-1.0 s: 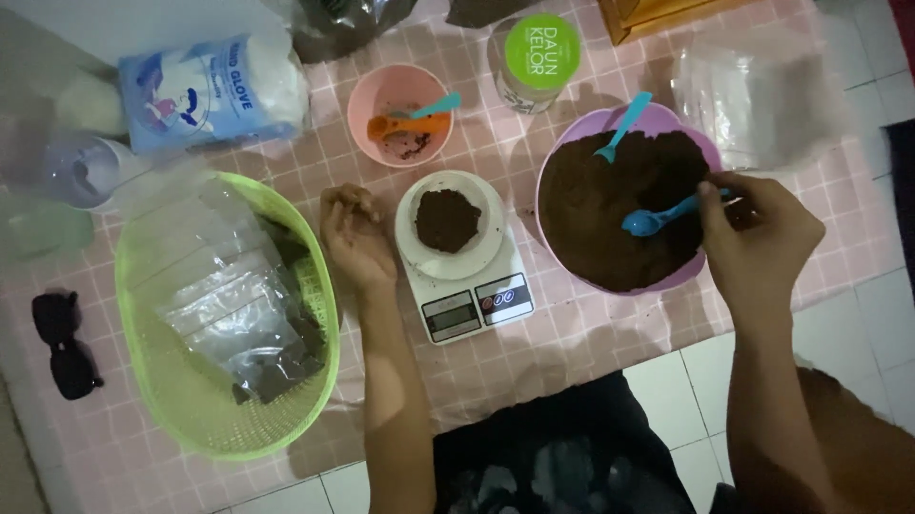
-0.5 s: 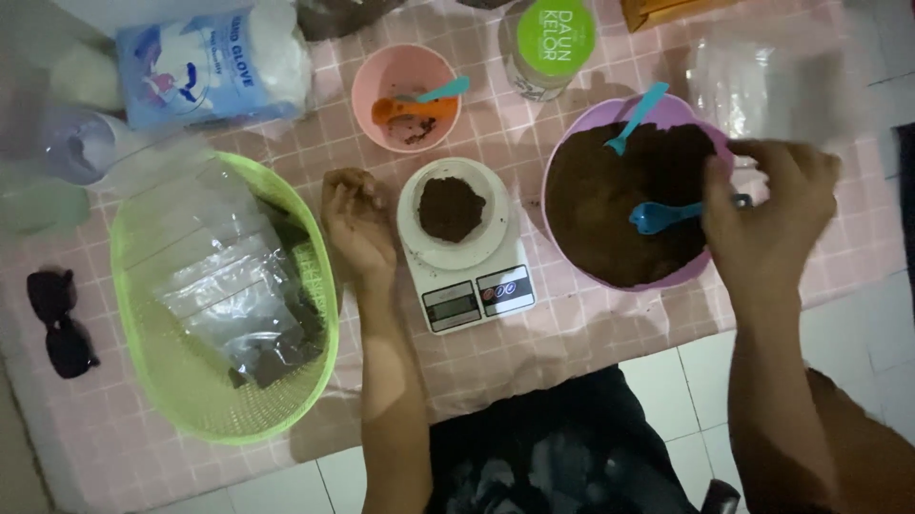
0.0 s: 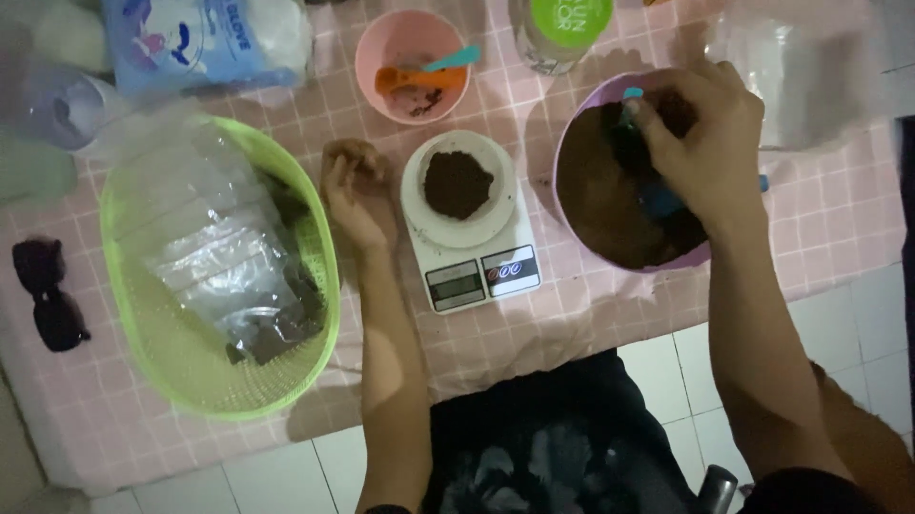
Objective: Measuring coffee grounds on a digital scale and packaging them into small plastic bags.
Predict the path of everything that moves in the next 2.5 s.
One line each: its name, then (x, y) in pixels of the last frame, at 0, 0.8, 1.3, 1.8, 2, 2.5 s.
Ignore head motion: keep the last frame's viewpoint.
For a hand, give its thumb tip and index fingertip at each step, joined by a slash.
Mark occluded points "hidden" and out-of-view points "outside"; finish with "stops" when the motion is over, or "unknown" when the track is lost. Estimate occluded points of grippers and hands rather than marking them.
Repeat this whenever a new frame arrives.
teal plastic spoon: (629, 111) (702, 124) (554, 145) (506, 154) (527, 142) (528, 145)
right hand: (636, 109)/(644, 87) (757, 108)/(770, 131) (586, 136)/(603, 151) (528, 146)/(532, 149) (558, 129)/(561, 135) (562, 132)/(564, 140)

